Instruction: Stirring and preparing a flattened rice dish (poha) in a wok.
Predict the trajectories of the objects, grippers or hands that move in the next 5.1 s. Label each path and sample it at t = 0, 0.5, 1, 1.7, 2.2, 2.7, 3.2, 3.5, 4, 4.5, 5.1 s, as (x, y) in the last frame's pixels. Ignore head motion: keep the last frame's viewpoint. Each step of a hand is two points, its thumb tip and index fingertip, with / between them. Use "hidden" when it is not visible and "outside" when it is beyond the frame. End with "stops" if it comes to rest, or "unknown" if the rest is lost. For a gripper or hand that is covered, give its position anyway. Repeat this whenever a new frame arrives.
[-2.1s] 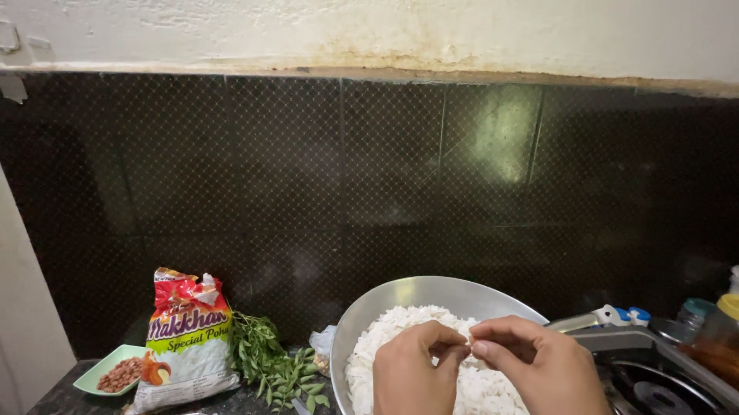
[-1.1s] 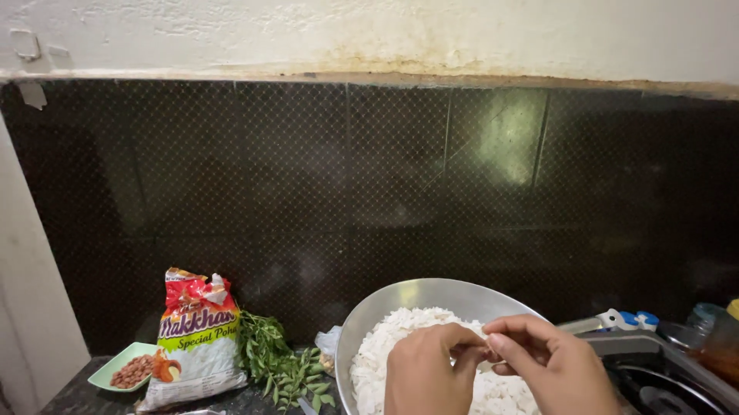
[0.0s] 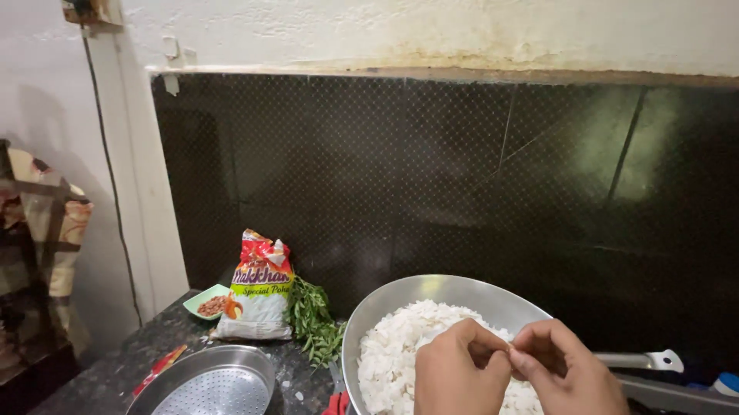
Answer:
steel slotted spoon: (600, 361) (600, 361) (600, 361) (560, 363) (569, 302) (589, 359) (562, 319) (630, 289) (535, 391) (539, 355) (566, 309)
left hand: (500, 357)/(500, 355) (500, 359)/(508, 350) (476, 347)/(491, 339) (435, 344)/(446, 329) (411, 330)/(415, 297) (403, 337)/(403, 292) (406, 337)/(408, 297) (418, 334)/(417, 287) (418, 340)/(422, 292) (399, 352)/(409, 305) (395, 346)/(410, 300)
right hand: (515, 352)/(521, 345) (512, 362)/(520, 350) (508, 338)/(510, 329) (528, 369)/(518, 344) (545, 326)/(518, 316) (562, 385)/(530, 378) (552, 319)/(552, 333) (601, 315)/(575, 303) (511, 398)/(501, 396) (549, 350)/(539, 347) (557, 325)/(526, 300)

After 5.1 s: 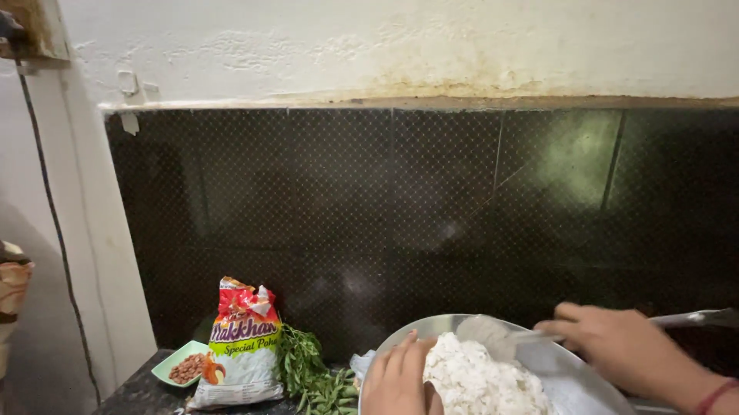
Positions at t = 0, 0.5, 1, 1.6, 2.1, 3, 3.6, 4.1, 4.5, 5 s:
steel slotted spoon: (589, 330) (631, 340) (561, 410) (603, 388) outside (627, 356) (481, 322) (568, 329) (574, 288) (551, 388)
left hand: (420, 392)/(429, 337) (415, 388)/(427, 339) (414, 382)/(425, 332) (415, 376)/(426, 327) (421, 376)/(430, 326) (411, 367)/(419, 321) (385, 380)/(392, 328) (397, 377)/(401, 328) stops
right hand: (583, 347)/(546, 323) (648, 357)/(595, 327) outside (569, 401)/(565, 395) outside (618, 366)/(615, 359) (478, 338)/(465, 336) (564, 354)/(546, 363) (570, 303)/(536, 297) (529, 402)/(519, 397)

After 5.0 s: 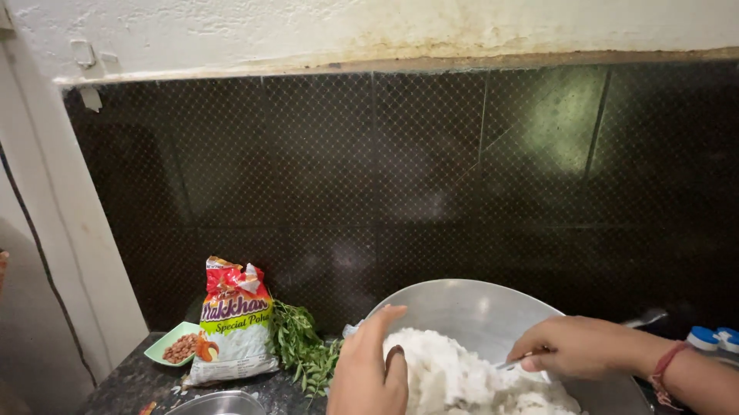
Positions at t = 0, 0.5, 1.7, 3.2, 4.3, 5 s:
steel slotted spoon: (548, 352) (588, 298) (565, 324) (542, 342) (537, 388) (568, 324)
left hand: (395, 352)/(399, 306) (402, 348)/(406, 304) (398, 349)/(401, 305) (401, 338)/(396, 308) (400, 340)/(397, 313) (397, 346)/(394, 313)
right hand: (526, 366)/(516, 362) (562, 307)/(558, 305) (567, 330)/(570, 350) (577, 356)/(537, 338) (519, 393)/(518, 389) (579, 335)/(564, 329)

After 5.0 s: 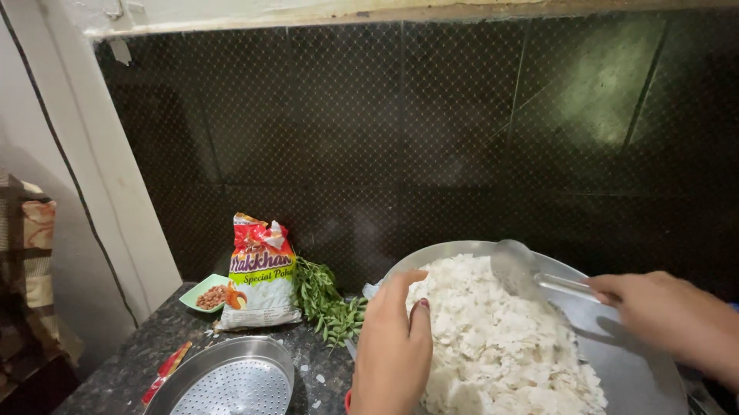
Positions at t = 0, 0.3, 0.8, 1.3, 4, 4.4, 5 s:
steel slotted spoon: (600, 294) (582, 339) (571, 323) (625, 332) (625, 332) (625, 332) (613, 326)
left hand: (422, 303)/(420, 272) (421, 302)/(418, 273) (456, 303)/(449, 276) (581, 305)/(531, 285) (614, 298)/(594, 270) (613, 302)/(584, 275) (542, 279)/(478, 245)
right hand: (612, 305)/(595, 300) (585, 344)/(565, 346) (550, 339)/(529, 312) (514, 330)/(510, 265) unknown

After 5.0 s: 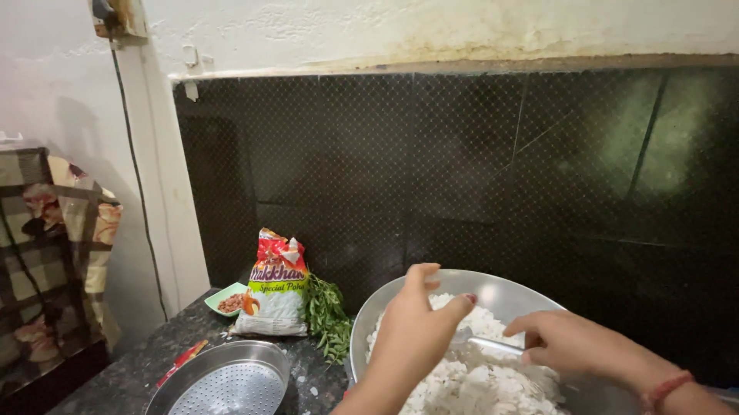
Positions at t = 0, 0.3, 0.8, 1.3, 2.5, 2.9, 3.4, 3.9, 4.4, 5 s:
steel slotted spoon: (566, 362) (569, 321) (574, 308) (554, 322) (565, 314) (591, 325) (498, 276) (580, 291) (563, 250) (556, 282)
left hand: (469, 299)/(431, 268) (437, 292)/(401, 262) (425, 295)/(394, 268) (425, 298)/(395, 273) (424, 299)/(397, 274) (418, 300)/(394, 277) (405, 290)/(389, 277) (410, 290)/(397, 278) (418, 295)/(404, 282) (412, 292)/(403, 281)
right hand: (526, 358)/(509, 327) (540, 337)/(520, 324) (564, 325)/(530, 310) (543, 321)/(543, 333) (555, 323)/(546, 322) (591, 332)/(575, 327) (493, 289)/(473, 283) (579, 299)/(558, 312) (568, 268)/(526, 265) (552, 295)/(526, 287)

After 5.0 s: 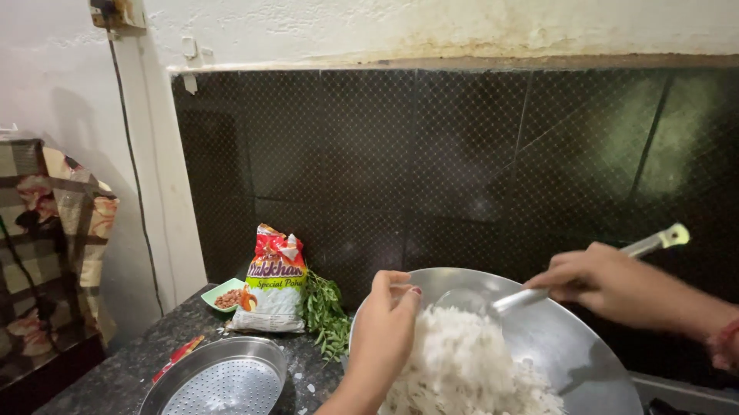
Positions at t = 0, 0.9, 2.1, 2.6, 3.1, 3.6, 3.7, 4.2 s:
steel slotted spoon: (560, 285) (560, 350) (593, 385) (592, 339) (623, 321) (604, 347) (585, 370) (537, 364)
right hand: (555, 297)/(529, 289) (539, 352)/(552, 367) (553, 402)/(549, 395) (582, 341)/(598, 367) (613, 334)/(614, 323) (583, 364)/(558, 349) (561, 382)/(547, 369) (526, 361)/(529, 374)

